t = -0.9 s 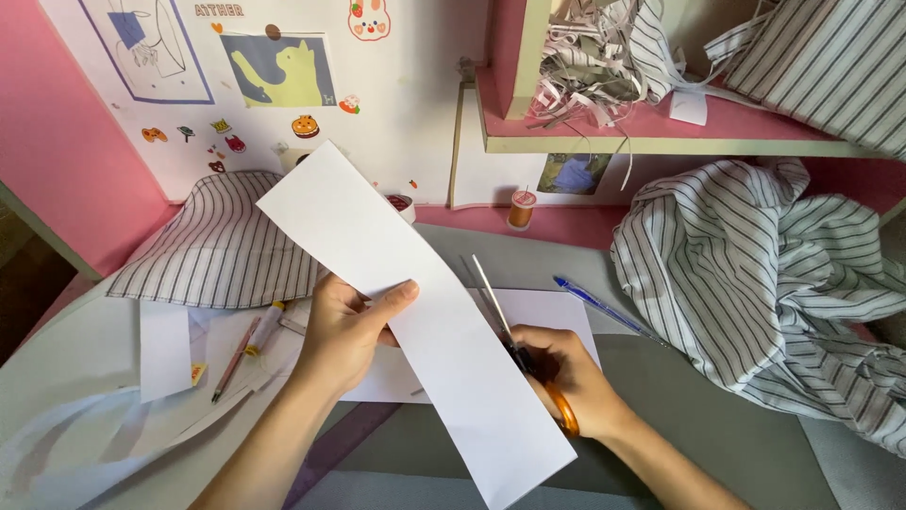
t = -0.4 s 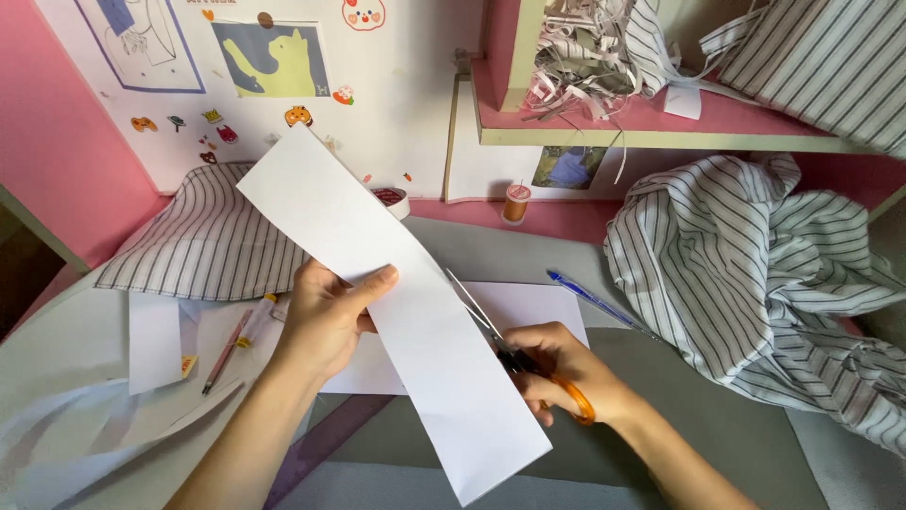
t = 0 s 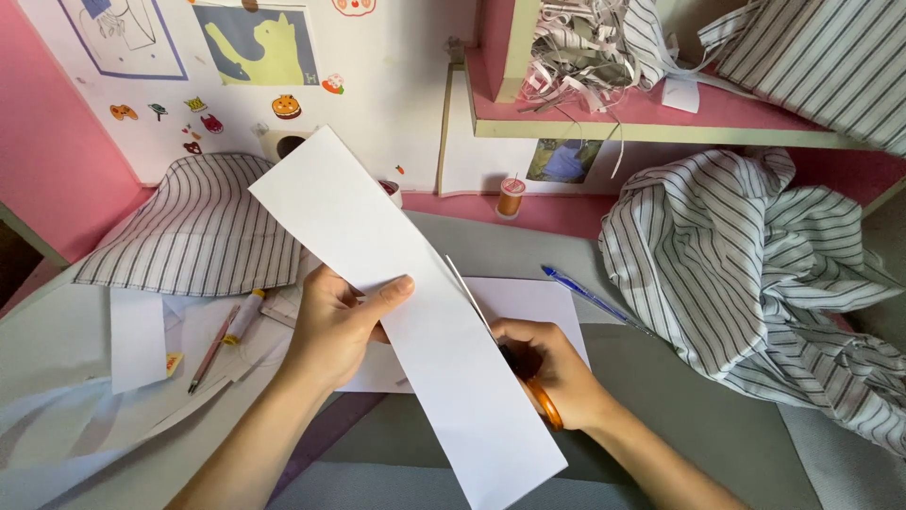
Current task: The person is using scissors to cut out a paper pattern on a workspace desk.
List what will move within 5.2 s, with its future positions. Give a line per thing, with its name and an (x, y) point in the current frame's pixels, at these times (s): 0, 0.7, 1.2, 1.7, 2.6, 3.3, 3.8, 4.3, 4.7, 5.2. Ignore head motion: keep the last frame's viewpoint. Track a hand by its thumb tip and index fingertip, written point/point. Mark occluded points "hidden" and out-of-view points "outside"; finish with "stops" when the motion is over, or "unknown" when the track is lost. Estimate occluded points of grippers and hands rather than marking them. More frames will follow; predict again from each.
long white paper strip: (413, 309) (414, 308) (421, 315) (435, 326) (441, 335) (448, 342) (444, 335) (436, 356) (446, 342) (445, 346)
orange-handled scissors: (510, 357) (506, 359) (504, 354) (505, 352) (498, 345) (498, 340) (509, 328) (500, 345) (513, 335) (523, 317)
left hand: (409, 284)/(399, 274) (407, 284)/(391, 272) (410, 284)/(387, 259) (423, 300)/(401, 256) (430, 305)/(405, 248) (439, 314)/(410, 249) (432, 303)/(404, 258) (383, 263)/(348, 213) (410, 296)/(400, 264) (409, 295)/(367, 230)
right hand: (474, 382)/(477, 366) (485, 378)/(467, 357) (476, 384)/(472, 366) (476, 374)/(460, 349) (461, 380)/(461, 353) (489, 369)/(462, 335) (478, 349)/(462, 322) (466, 379)/(487, 375) (481, 371)/(501, 366) (489, 332)/(494, 325)

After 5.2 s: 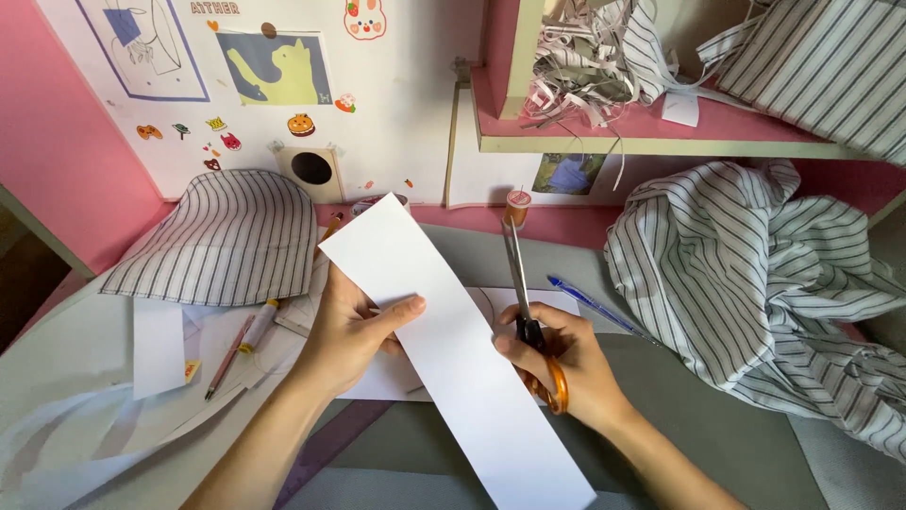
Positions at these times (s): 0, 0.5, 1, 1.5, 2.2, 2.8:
long white paper strip: (453, 354) (462, 376) stops
orange-handled scissors: (528, 326) (509, 353) stops
left hand: (418, 305)/(378, 242) (434, 310)/(414, 284) (438, 317)/(417, 285) (435, 316)/(415, 270) (433, 315)/(412, 264) (439, 318)/(419, 268)
right hand: (495, 340)/(501, 334) (474, 386)/(462, 352) (481, 386)/(466, 345) (478, 383)/(462, 347) (482, 386)/(464, 350) (470, 382)/(462, 351)

